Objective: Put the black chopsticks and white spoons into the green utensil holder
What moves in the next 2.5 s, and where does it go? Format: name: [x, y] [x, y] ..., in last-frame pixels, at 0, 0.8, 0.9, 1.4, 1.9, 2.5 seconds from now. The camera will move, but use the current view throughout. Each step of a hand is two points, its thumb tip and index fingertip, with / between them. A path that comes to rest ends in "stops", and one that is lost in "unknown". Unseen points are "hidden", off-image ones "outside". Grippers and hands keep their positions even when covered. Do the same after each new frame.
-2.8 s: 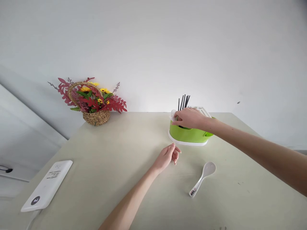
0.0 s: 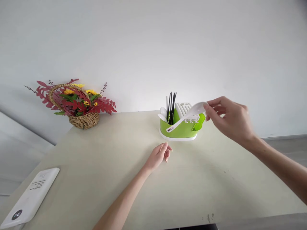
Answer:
white plastic spoon with a label: [189, 114] [171, 117] [169, 117] [167, 123] stops
green utensil holder: [181, 127] [181, 127] [181, 127] [181, 127] [181, 127] [190, 124]
left hand: [168, 143]/[171, 152] [171, 147]/[171, 154] stops

